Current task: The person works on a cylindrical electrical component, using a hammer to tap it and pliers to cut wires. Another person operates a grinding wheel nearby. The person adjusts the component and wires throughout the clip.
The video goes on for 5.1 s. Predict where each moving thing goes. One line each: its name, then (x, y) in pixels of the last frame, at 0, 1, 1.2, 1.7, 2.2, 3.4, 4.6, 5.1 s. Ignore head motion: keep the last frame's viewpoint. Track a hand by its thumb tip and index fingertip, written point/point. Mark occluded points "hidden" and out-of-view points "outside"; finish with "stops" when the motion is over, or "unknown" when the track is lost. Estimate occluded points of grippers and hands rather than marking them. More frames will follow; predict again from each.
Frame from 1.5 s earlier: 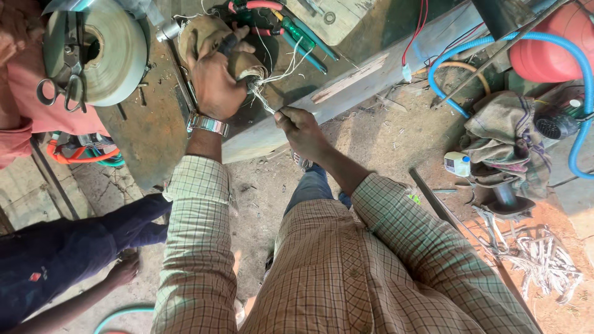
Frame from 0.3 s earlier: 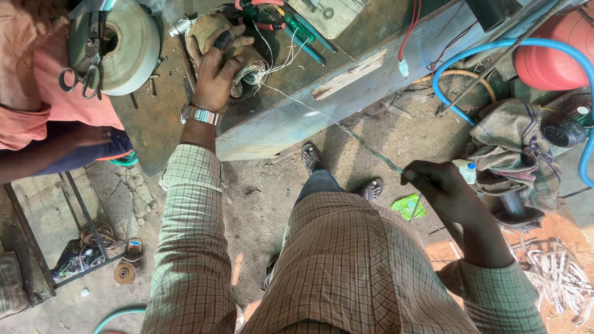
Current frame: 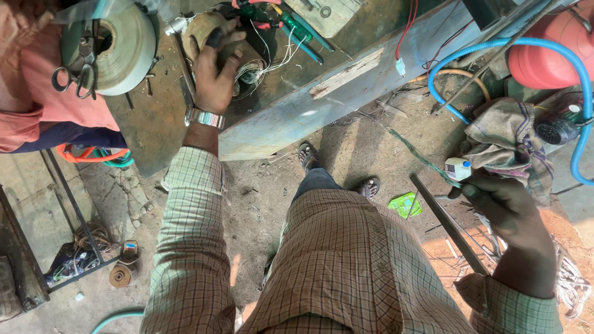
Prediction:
bundle of white winding wire: (429, 163) (503, 138) (513, 137) (511, 130) (452, 145) (267, 143) (198, 130) (236, 100)
left hand: (237, 55)/(232, 28) (385, 153)/(397, 138) (385, 165)/(396, 154) (380, 175)/(393, 165) (364, 138)/(370, 128) (259, 146)/(273, 144) (190, 134)/(202, 131) (234, 112)/(221, 82)
right hand: (467, 192)/(458, 194) (508, 169)/(481, 174) (523, 162)/(501, 159) (526, 155)/(514, 149) (474, 182)/(443, 170) (311, 117)/(305, 106) (251, 86)/(254, 85) (262, 102)/(265, 97)

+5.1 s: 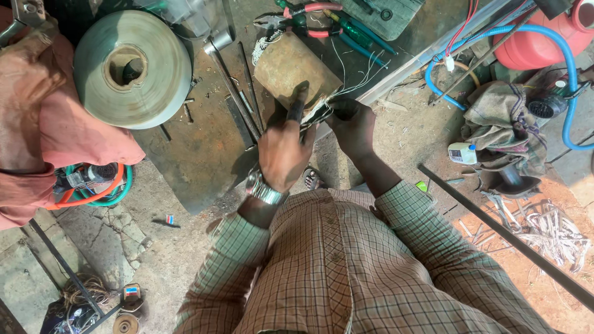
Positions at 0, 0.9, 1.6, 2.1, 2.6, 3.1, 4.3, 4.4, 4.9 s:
bundle of white winding wire: (314, 113) (314, 103) (317, 105) (318, 127) (309, 137) (397, 94) hidden hidden hidden
left hand: (312, 126)/(294, 97) (309, 118)/(306, 86) (308, 119)/(310, 78) (323, 126)/(330, 128) (281, 84)/(311, 94) (389, 33)/(402, 59) (284, 75)/(239, 59) (285, 69)/(241, 57) (340, 60)/(266, 33)
right hand: (328, 112)/(331, 107) (315, 115)/(318, 128) (324, 106)/(327, 119) (335, 184)/(330, 160) (398, 153)/(412, 133) (409, 98)/(400, 70) outside outside (367, 39)/(351, 21)

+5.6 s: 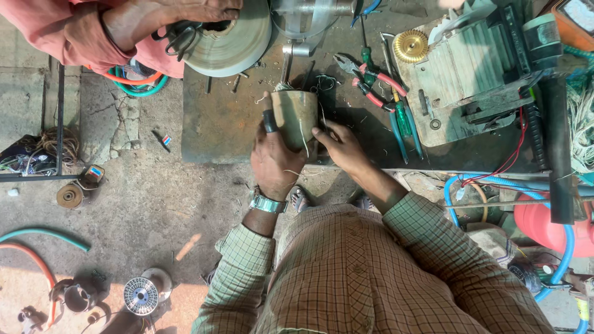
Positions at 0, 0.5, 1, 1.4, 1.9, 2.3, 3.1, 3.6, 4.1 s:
cylindrical metal motor stator: (295, 121) (348, 120) (326, 131) (324, 129) (317, 129) (317, 129) (315, 128) (314, 130) (330, 125)
left hand: (306, 146)/(267, 111) (356, 135)/(314, 106) (326, 159)/(313, 111) (334, 170)/(339, 120) (322, 160)/(325, 126) (326, 164)/(330, 117) (327, 166)/(336, 114) (324, 164)/(335, 118) (338, 165)/(342, 129)
right hand: (316, 131)/(323, 121) (370, 119)/(374, 99) (362, 154)/(355, 134) (358, 167)/(361, 144) (324, 172)/(319, 171) (320, 166)/(318, 175) (326, 161)/(324, 167) (327, 150)/(326, 152) (348, 153)/(342, 151)

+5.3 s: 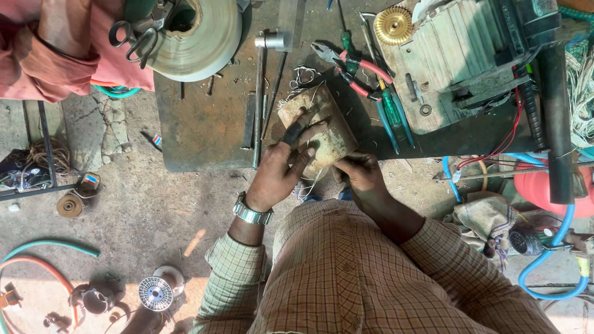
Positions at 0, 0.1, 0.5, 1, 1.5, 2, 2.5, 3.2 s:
cylindrical metal motor stator: (317, 128) (318, 126) (317, 129) (323, 133) (329, 137) (326, 137) (326, 143) (310, 144)
left hand: (312, 151)/(313, 115) (313, 152)/(312, 113) (278, 119)/(268, 90) (293, 140)/(286, 92) (280, 133)/(288, 96) (276, 133)/(281, 94) (273, 141)/(278, 104) (267, 141)/(273, 108)
right hand: (336, 160)/(333, 168) (335, 160)/(333, 167) (328, 174)/(332, 172) (354, 167)/(347, 154) (374, 170)/(369, 162) (371, 171)/(366, 163) (371, 174)/(366, 163) (348, 169)/(344, 158)

